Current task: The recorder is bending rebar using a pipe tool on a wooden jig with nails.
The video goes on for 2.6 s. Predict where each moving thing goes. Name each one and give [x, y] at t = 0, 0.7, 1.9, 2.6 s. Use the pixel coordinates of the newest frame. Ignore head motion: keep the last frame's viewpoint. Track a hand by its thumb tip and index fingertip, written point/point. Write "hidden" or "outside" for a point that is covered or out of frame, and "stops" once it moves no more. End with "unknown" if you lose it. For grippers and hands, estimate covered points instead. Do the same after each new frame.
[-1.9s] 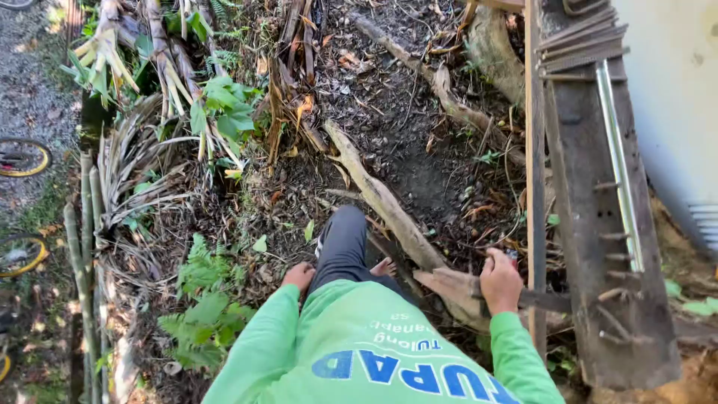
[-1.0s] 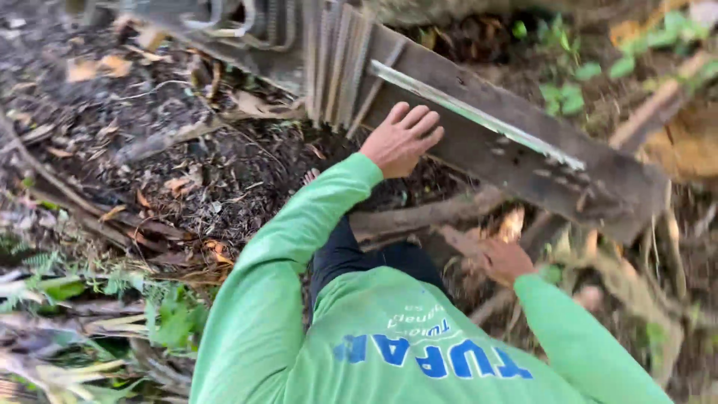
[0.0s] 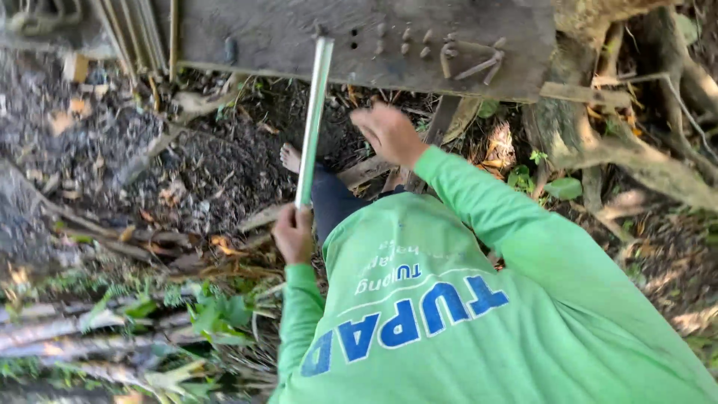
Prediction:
shiny metal pipe: [313, 126] [322, 150] [350, 198] [326, 251]
left hand: [303, 207]/[305, 212] [336, 223]/[337, 235] [342, 206]/[330, 209] [344, 221]/[334, 220]
right hand: [361, 129]/[356, 122] [366, 32]/[351, 11] [451, 84]/[459, 49] [481, 91]/[487, 83]

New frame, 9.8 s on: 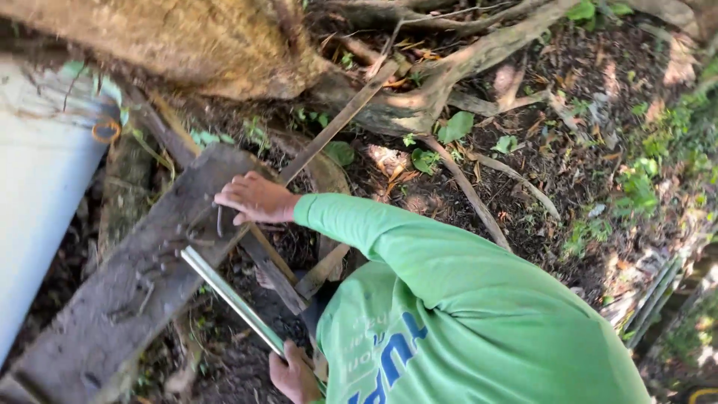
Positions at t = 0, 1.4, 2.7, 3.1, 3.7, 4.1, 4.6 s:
shiny metal pipe: [241, 309] [233, 248] [259, 264] [255, 258] [249, 256] [258, 276] [275, 295]
bent rebar piece: hidden [211, 186] [179, 195] stops
left hand: [288, 340]/[295, 349] [250, 311]/[242, 300] [284, 319]/[280, 310] [281, 300]/[274, 294] [273, 295]/[275, 294] [281, 305]/[284, 310] [292, 329]/[291, 329]
right hand: [236, 223]/[214, 197] [249, 196]/[237, 175] [241, 242]/[250, 243] [238, 240]/[248, 246] [227, 248]/[238, 248] [236, 272]/[247, 270] [242, 206]/[248, 208]

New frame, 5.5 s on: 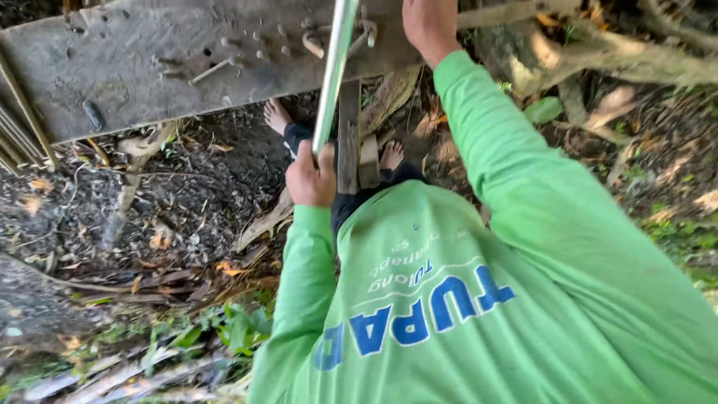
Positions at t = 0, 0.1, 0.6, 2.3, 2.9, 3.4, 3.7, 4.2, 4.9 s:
shiny metal pipe: [334, 73] [355, 106] [351, 79] [315, 156] [275, 213] [263, 274] [272, 329] [220, 318] [230, 313]
bent rebar piece: [325, 31] [325, 31] [325, 31] [368, 46] [322, 114] [200, 258] [29, 276] outside outside
straight rebar piece: [25, 107] [25, 107] [25, 107] [25, 107] [25, 107] [25, 107] [25, 107] [25, 107] [70, 230]
left hand: [329, 156]/[319, 168] [328, 182]/[321, 184] [349, 155]/[344, 162] [333, 213]/[332, 214] [293, 267]/[292, 271] [292, 299]/[300, 304] [292, 339]/[300, 342] [242, 334]/[257, 337] [246, 327]/[257, 336]
right hand: outside/[418, 3] outside/[421, 3] [428, 3]/[434, 13] [404, 11]/[405, 12] [351, 51]/[343, 50] [180, 218]/[170, 217] outside outside [28, 198]/[12, 208]

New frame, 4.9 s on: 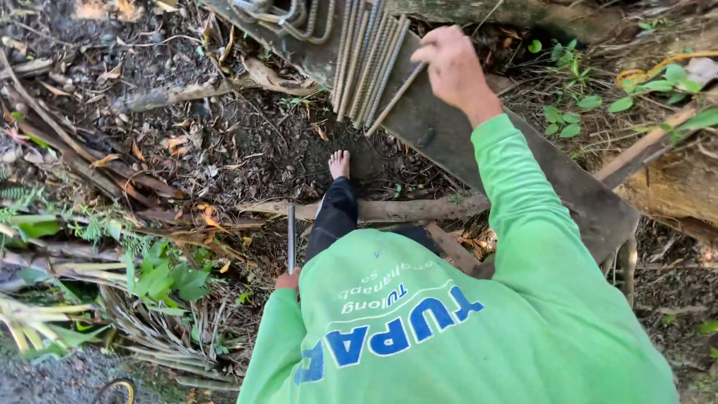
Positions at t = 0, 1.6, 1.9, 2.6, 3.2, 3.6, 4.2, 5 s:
shiny metal pipe: [292, 239] [384, 166] [384, 164] [473, 174] [508, 208] [564, 230] [634, 258] [644, 248]
straight rebar piece: [396, 99] hidden hidden [508, 103] [513, 149] [518, 147] [542, 146] [535, 149]
left hand: [301, 264]/[294, 277] [367, 214]/[359, 213] [372, 217]/[363, 220] [430, 213]/[417, 211] [461, 225]/[450, 214] [502, 243]/[499, 230] [576, 143]/[584, 142] [550, 148]/[561, 147]

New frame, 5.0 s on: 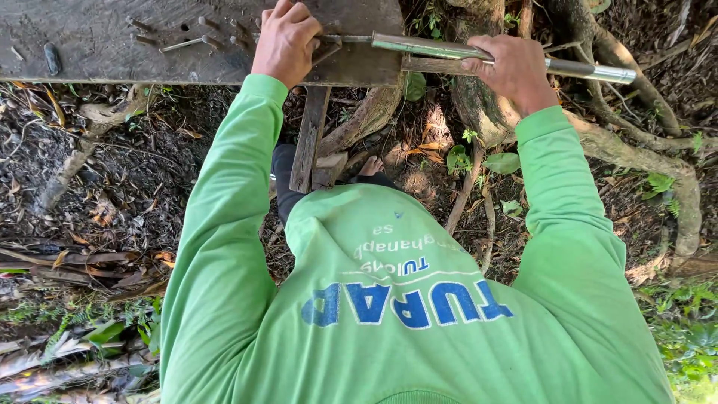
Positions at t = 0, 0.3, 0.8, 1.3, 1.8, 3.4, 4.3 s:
shiny metal pipe: [503, 58] [478, 53] [474, 55] [479, 54] [478, 58] [480, 117] [382, 111]
straight rebar piece: [342, 38] [327, 39] [325, 35] [333, 33] [331, 33] hidden [256, 31]
right hand: [460, 69]/[471, 44] [438, 67]/[446, 44] [440, 68]/[447, 45] [443, 66]/[450, 45] [437, 69]/[447, 45] [528, 177]/[536, 180] [438, 181]/[449, 182]

